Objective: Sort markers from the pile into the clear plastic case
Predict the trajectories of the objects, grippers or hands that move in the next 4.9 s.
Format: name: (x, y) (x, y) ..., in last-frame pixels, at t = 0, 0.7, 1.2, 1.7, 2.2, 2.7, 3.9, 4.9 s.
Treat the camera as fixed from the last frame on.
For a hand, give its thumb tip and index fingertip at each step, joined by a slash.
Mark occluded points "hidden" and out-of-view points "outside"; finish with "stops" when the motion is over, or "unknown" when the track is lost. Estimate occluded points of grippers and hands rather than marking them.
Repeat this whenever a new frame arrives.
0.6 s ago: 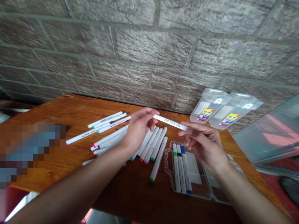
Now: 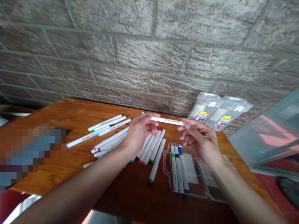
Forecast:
white marker with lime green end: (168, 121) (165, 122) (172, 121) (175, 124) (181, 127) (181, 130) (189, 137) (171, 125)
left hand: (156, 115)/(160, 116) (151, 128)/(160, 119) (153, 123)/(162, 118) (162, 116)/(166, 115) (166, 126)/(169, 122) (165, 127)/(172, 125) (176, 138)/(184, 134) (154, 122)/(159, 119)
right hand: (186, 125)/(182, 120) (183, 119)/(178, 119) (191, 120)/(186, 123) (194, 127)/(187, 136) (198, 123)/(194, 126) (195, 130)/(193, 130) (201, 132)/(199, 132) (185, 124)/(184, 125)

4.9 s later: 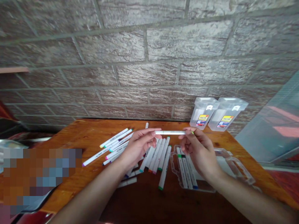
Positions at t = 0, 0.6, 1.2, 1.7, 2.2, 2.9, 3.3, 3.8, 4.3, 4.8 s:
white marker with lime green end: (173, 133) (172, 142) (174, 143) (175, 140) (175, 140) (178, 137) (179, 141) (179, 139) (179, 142) (178, 143)
left hand: (157, 133)/(161, 129) (161, 145)/(165, 140) (162, 148)/(164, 142) (160, 142)/(162, 139) (158, 139)/(161, 136) (164, 136)/(167, 132) (165, 142)/(170, 139) (163, 137)/(167, 135) (164, 140)/(165, 138) (168, 145)/(168, 142)
right hand: (185, 130)/(184, 131) (183, 139)/(181, 139) (186, 138)/(183, 139) (187, 137)/(185, 139) (187, 137)/(185, 139) (192, 134)/(188, 137) (191, 135)/(187, 138) (192, 135)/(188, 138) (188, 139)/(186, 140) (188, 139)/(185, 140)

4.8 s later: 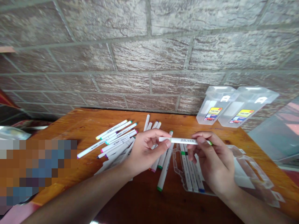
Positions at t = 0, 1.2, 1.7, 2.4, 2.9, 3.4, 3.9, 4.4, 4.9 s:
right hand: (198, 137)/(194, 137) (197, 138)/(192, 140) (196, 139)/(192, 141) (195, 139)/(191, 141) (181, 145)/(188, 141) stops

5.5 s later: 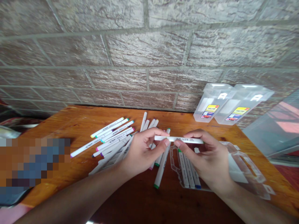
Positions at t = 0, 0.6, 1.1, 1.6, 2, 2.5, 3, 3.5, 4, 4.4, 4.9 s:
white marker with lime green end: (179, 139) (179, 142) (176, 138) (173, 133) stops
left hand: (170, 141)/(169, 138) (170, 143)/(173, 140) (167, 134)/(168, 134) (158, 128)/(162, 129) (157, 127)/(160, 127) (156, 127)/(160, 128) (156, 127)/(160, 128) (157, 127)/(160, 128) (154, 124)/(161, 126) stops
right hand: (177, 142)/(183, 139) (174, 143)/(179, 140) (176, 140)/(177, 135) (185, 135)/(181, 132) (189, 133)/(182, 129) (191, 133)/(184, 129) (192, 132)/(184, 129) (190, 133)/(184, 129) (195, 130)/(187, 128) (196, 130)/(188, 127) (189, 135)/(185, 129)

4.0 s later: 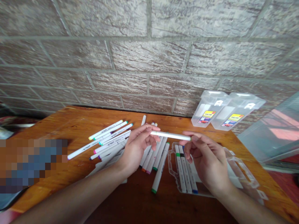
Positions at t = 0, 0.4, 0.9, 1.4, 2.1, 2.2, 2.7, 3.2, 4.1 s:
white marker with lime green end: (171, 136) (171, 135) (172, 136) (175, 135) (178, 138) stops
left hand: (153, 128)/(160, 130) (152, 127)/(159, 130) (153, 128)/(160, 130) (159, 132)/(166, 130) (168, 141)/(174, 133) (169, 144)/(175, 134) (170, 142)/(175, 137) (166, 137)/(168, 133) (168, 139)/(168, 136)
right hand: (192, 136)/(185, 133) (194, 135)/(186, 132) (187, 140)/(183, 134) (193, 130)/(189, 130) (192, 129)/(188, 131) (192, 130)/(188, 131) (195, 128)/(191, 130) (197, 128)/(192, 130) (195, 130)/(192, 132)

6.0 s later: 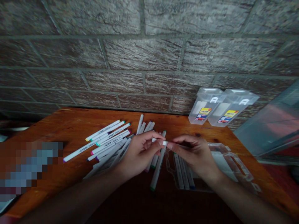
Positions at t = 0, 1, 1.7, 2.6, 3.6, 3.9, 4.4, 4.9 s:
white marker with lime green end: (171, 145) (165, 135) (165, 133) (167, 130) (170, 136) stops
left hand: (165, 141)/(166, 143) (151, 127)/(153, 129) (150, 125)/(152, 128) (150, 126)/(157, 124) (160, 140)/(167, 138) (160, 140)/(166, 138) (160, 140)/(167, 138) (161, 142)/(167, 139)
right hand: (168, 148)/(169, 145) (179, 137)/(177, 133) (183, 135)/(177, 131) (182, 129)/(179, 134) (181, 131)/(180, 132) stops

